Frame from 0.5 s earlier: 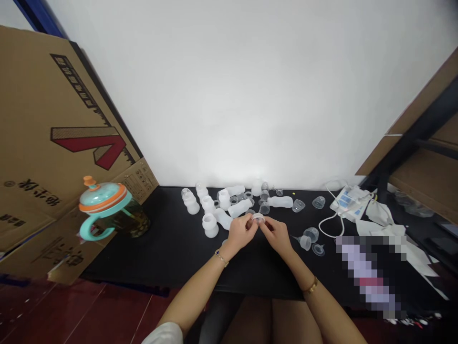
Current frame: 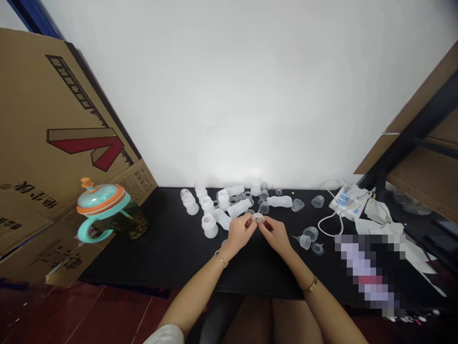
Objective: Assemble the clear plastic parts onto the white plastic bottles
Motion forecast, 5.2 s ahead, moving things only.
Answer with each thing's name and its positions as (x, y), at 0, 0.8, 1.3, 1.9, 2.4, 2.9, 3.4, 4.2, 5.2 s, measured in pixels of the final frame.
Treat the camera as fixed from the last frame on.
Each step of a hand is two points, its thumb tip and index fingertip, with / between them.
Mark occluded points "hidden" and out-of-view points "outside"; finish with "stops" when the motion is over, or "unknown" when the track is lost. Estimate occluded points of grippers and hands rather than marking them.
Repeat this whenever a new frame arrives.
left hand: (255, 219)/(252, 228) (258, 219)/(257, 220) (256, 219)/(255, 223) (256, 220)/(252, 226) stops
right hand: (258, 220)/(258, 225) (261, 218)/(258, 215) (259, 220)/(256, 219) stops

